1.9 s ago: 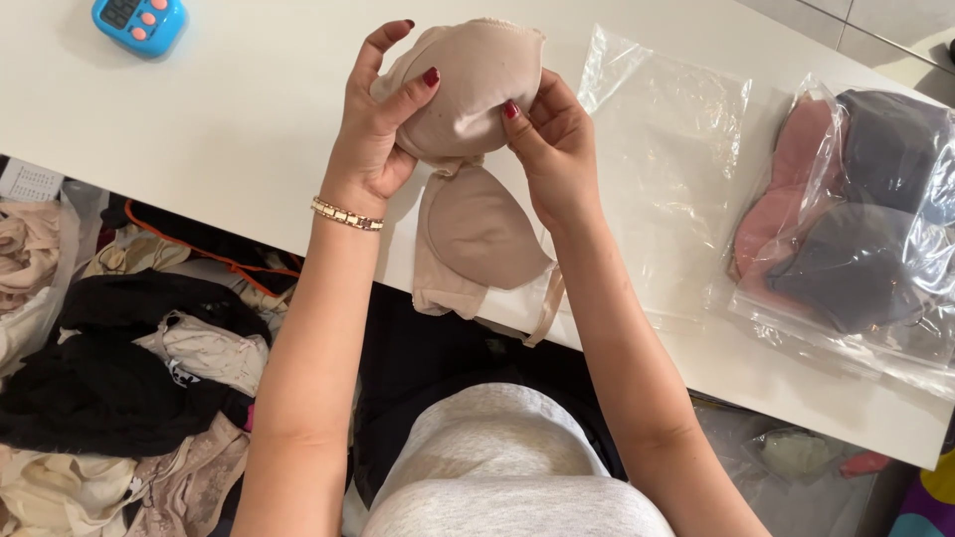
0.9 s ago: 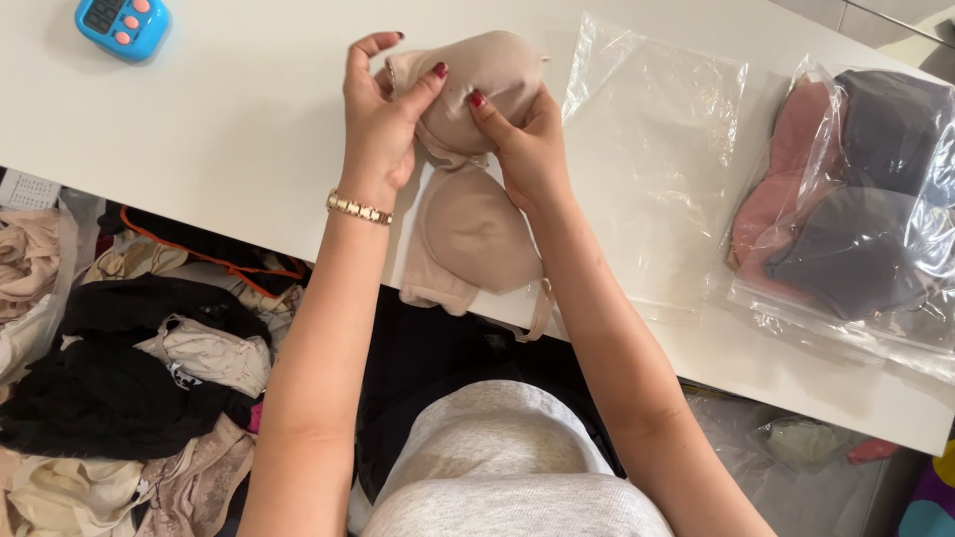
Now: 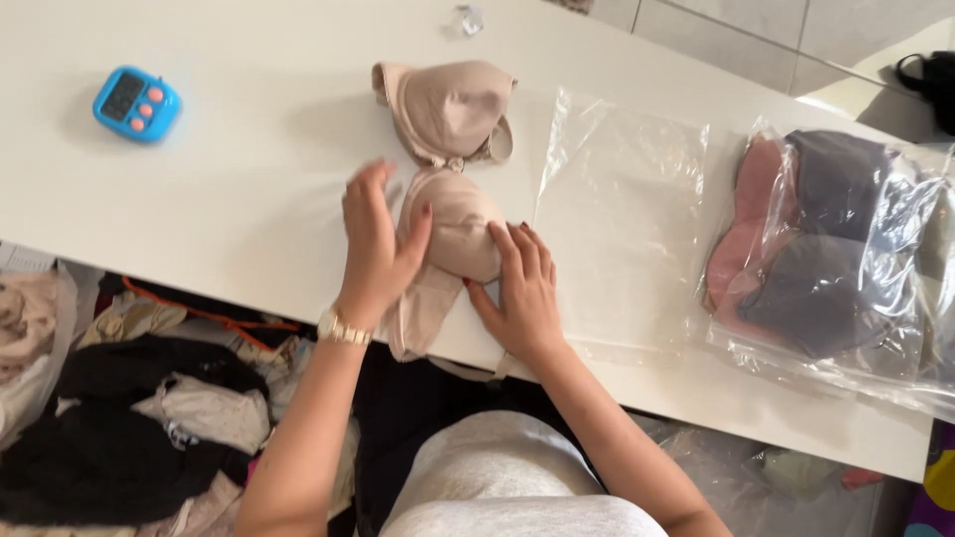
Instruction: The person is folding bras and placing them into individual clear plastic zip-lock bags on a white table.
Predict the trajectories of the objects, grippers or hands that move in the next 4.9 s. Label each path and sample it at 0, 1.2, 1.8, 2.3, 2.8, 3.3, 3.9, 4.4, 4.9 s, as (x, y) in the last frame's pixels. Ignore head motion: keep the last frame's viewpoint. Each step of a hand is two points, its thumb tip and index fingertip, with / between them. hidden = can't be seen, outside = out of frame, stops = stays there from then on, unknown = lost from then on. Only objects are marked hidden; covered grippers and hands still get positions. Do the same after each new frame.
beige bra: (451, 179) (455, 176) (486, 188) (485, 187) (476, 194) (470, 187) (434, 175) (424, 191) (424, 213)
left hand: (432, 206)/(399, 164) (450, 305)/(421, 216) (448, 256)/(445, 249) (453, 310)/(417, 281) (439, 292)/(417, 283) (433, 278)/(420, 273) (422, 196)/(422, 183) (431, 230)/(412, 215) (441, 304)/(389, 284)
right hand: (468, 285)/(495, 223) (478, 279)/(491, 238) (521, 277)/(522, 236) (538, 260)/(527, 242) (499, 283)/(473, 258) (481, 252)/(472, 257) (500, 238)/(489, 214) (516, 276)/(520, 250) (493, 284)/(500, 248)

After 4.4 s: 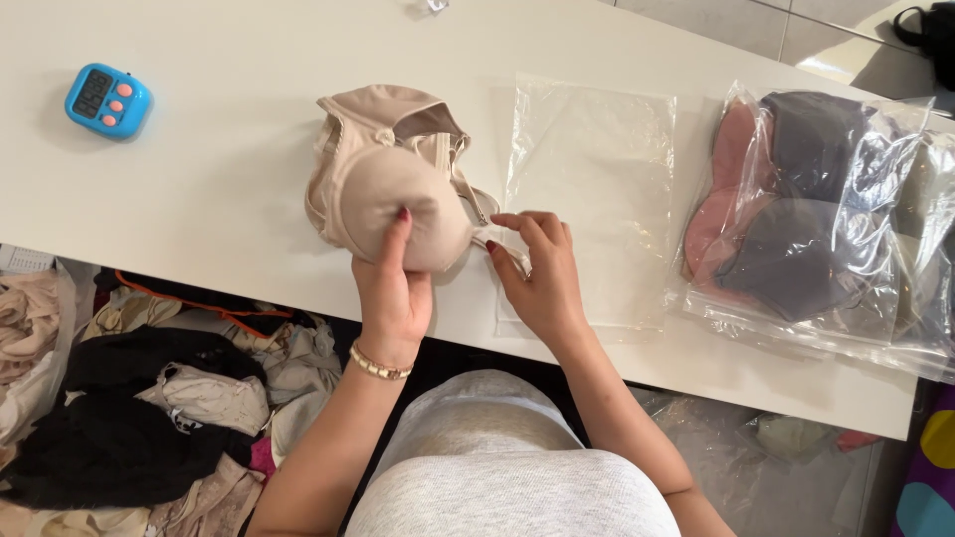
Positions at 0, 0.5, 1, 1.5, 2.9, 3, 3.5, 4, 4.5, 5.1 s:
beige bra: (394, 167) (397, 190) (384, 194) (390, 185) (397, 177) stops
clear zip-lock bag: (588, 206) (588, 206) (588, 206) (588, 206) (588, 206) (588, 206) (588, 206) (588, 206) (588, 206) (587, 148)
left hand: (401, 205)/(385, 192) (418, 279)/(369, 262) (317, 157)/(276, 145) (367, 156)/(336, 104) (445, 266)/(422, 204) (444, 267)/(422, 204) (399, 230)/(366, 184) (396, 200)/(352, 143) (374, 210)/(346, 179) (516, 322)/(534, 304)
right hand: (492, 248)/(495, 221) (470, 257)/(475, 221) (416, 285)/(413, 233) (428, 262)/(421, 223) (440, 233)/(413, 211) (435, 234)/(416, 209) (467, 209)/(489, 164) (438, 190)/(421, 150) (476, 207)/(470, 176) (538, 249)/(534, 203)

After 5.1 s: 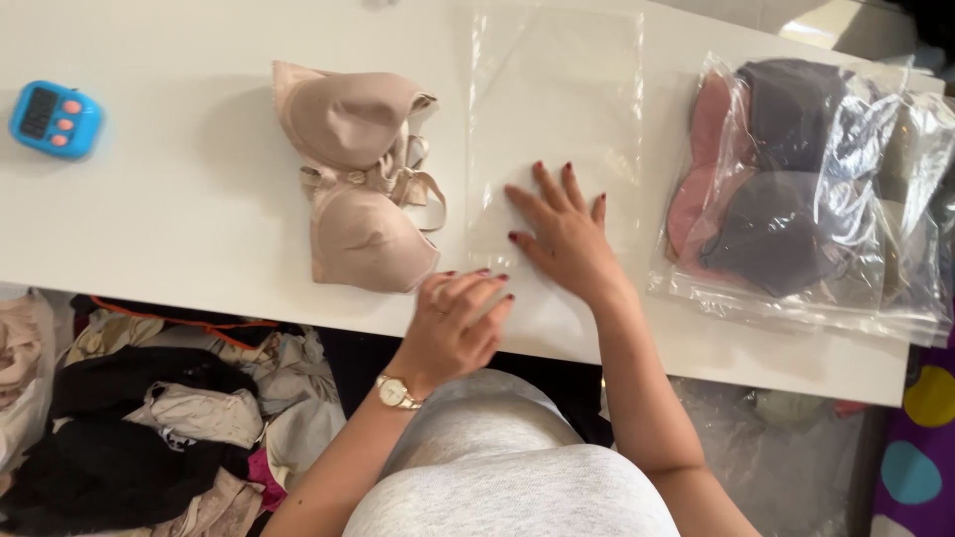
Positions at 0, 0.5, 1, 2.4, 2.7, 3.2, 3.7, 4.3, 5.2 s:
clear zip-lock bag: (555, 134) (543, 126) (551, 117) (561, 116) (570, 118) (531, 128) (554, 127) stops
left hand: (495, 318)/(512, 299) (372, 263)/(371, 237) (554, 260)/(563, 217) (551, 218)/(543, 227) (535, 222)/(544, 234) (546, 239)/(543, 246) (521, 185)/(525, 185) (516, 186)/(529, 182) (488, 177)/(501, 185)
right hand: (515, 241)/(508, 194) (470, 250)/(479, 189) (598, 249)/(618, 221) (562, 262)/(550, 244) (561, 260)/(556, 237) (565, 244)/(564, 245) (560, 243)/(558, 248) (562, 255)/(551, 228) (511, 254)/(516, 202)

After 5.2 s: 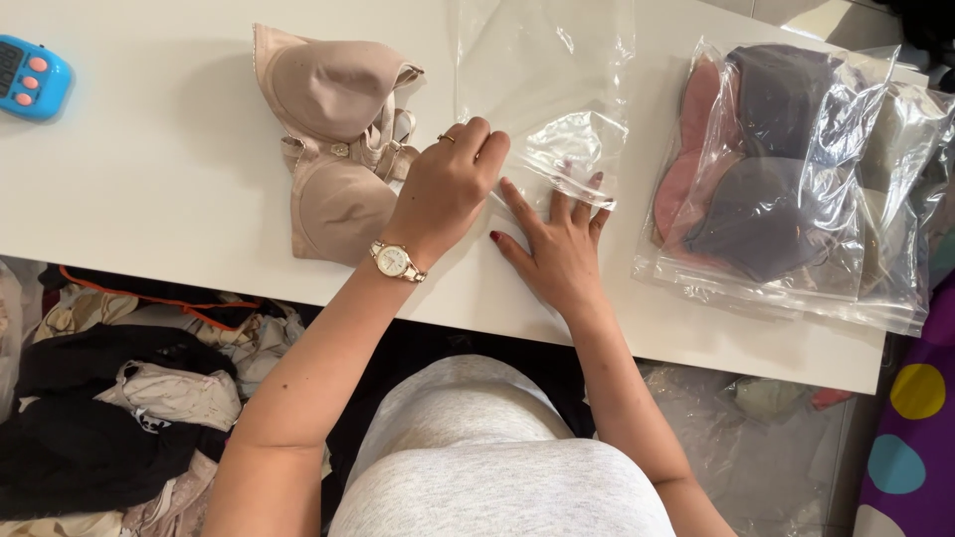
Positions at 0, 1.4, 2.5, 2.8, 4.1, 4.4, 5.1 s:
beige bra: (343, 149) (343, 149) (377, 188) (388, 185) (541, 195) (531, 206) (536, 205)
clear zip-lock bag: (543, 97) outside outside outside (462, 11) (494, 33) (503, 51)
left hand: (474, 152)/(487, 160) (376, 30)/outside (379, 65)/outside (385, 72)/outside (451, 152)/(486, 65) (466, 149)/(506, 75) (497, 195)/(557, 157)
right hand: (497, 234)/(504, 182) (435, 231)/(424, 187) (405, 112)/(397, 93) (410, 120)/(407, 100) (587, 157)/(618, 117) (567, 166)/(569, 130) (557, 156)/(557, 140)

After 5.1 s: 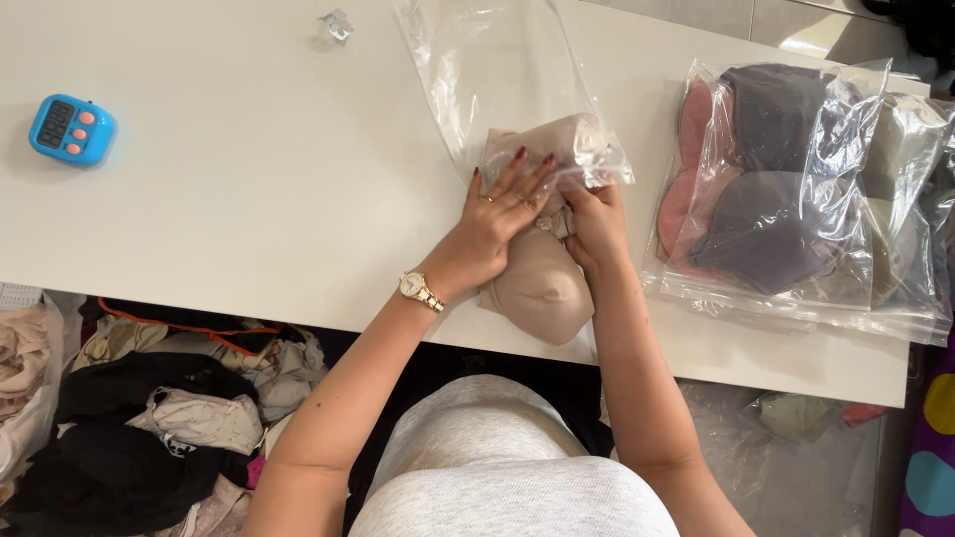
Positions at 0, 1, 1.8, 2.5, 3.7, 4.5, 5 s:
beige bra: (543, 227) (531, 202) (524, 175) (501, 123) stops
clear zip-lock bag: (504, 87) (483, 98) (499, 115) (507, 138) (506, 139) stops
left hand: (505, 219)/(560, 181) (492, 228)/(521, 172) (501, 258)/(559, 216) (498, 287)/(565, 254) (493, 276)/(499, 249) (467, 267)/(434, 220) (473, 268)/(451, 231)
right hand: (561, 179)/(561, 164) (550, 309)/(608, 266) (561, 226)/(589, 195) (542, 176)/(571, 147) (542, 252)/(539, 234) (512, 279)/(524, 243) (508, 262)/(507, 265)

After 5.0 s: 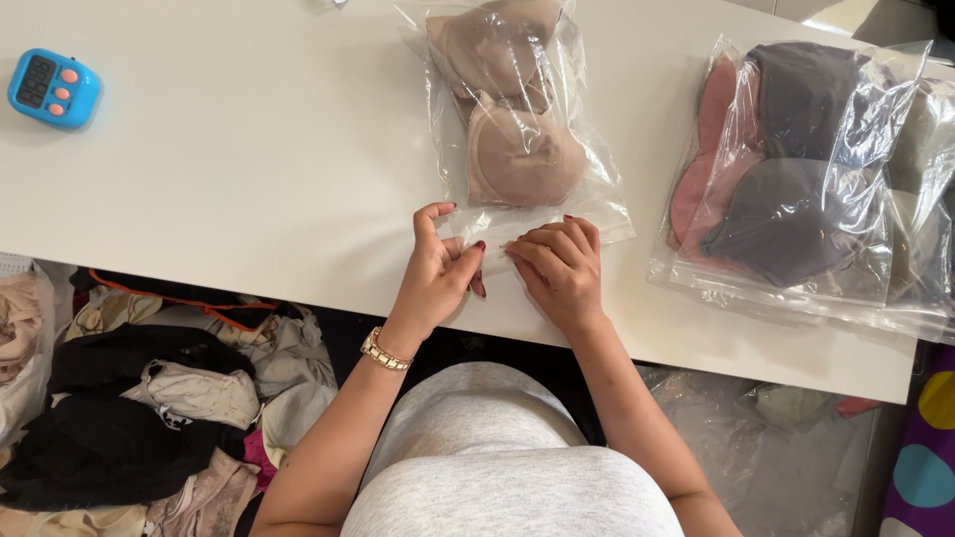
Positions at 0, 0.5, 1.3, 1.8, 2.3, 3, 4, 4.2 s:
beige bra: (507, 104) (505, 105) (498, 107) (498, 106) (498, 111) (495, 110) (499, 167) (499, 167)
clear zip-lock bag: (515, 122) (512, 120) (504, 120) (504, 118) (504, 124) (497, 127) (503, 185) (503, 185)
left hand: (475, 250)/(453, 210) (461, 244)/(434, 190) (439, 234)/(417, 188) (436, 235)/(414, 189) (439, 241)/(418, 193) (435, 229)/(396, 206) (496, 154)/(488, 91) (532, 116)/(542, 56)
right hand: (512, 245)/(510, 248) (571, 234)/(568, 238) (603, 230)/(598, 226) (608, 228)/(600, 234) (581, 231)/(578, 241) (553, 233)/(545, 244) (537, 255)/(554, 195) (481, 258)/(512, 181)

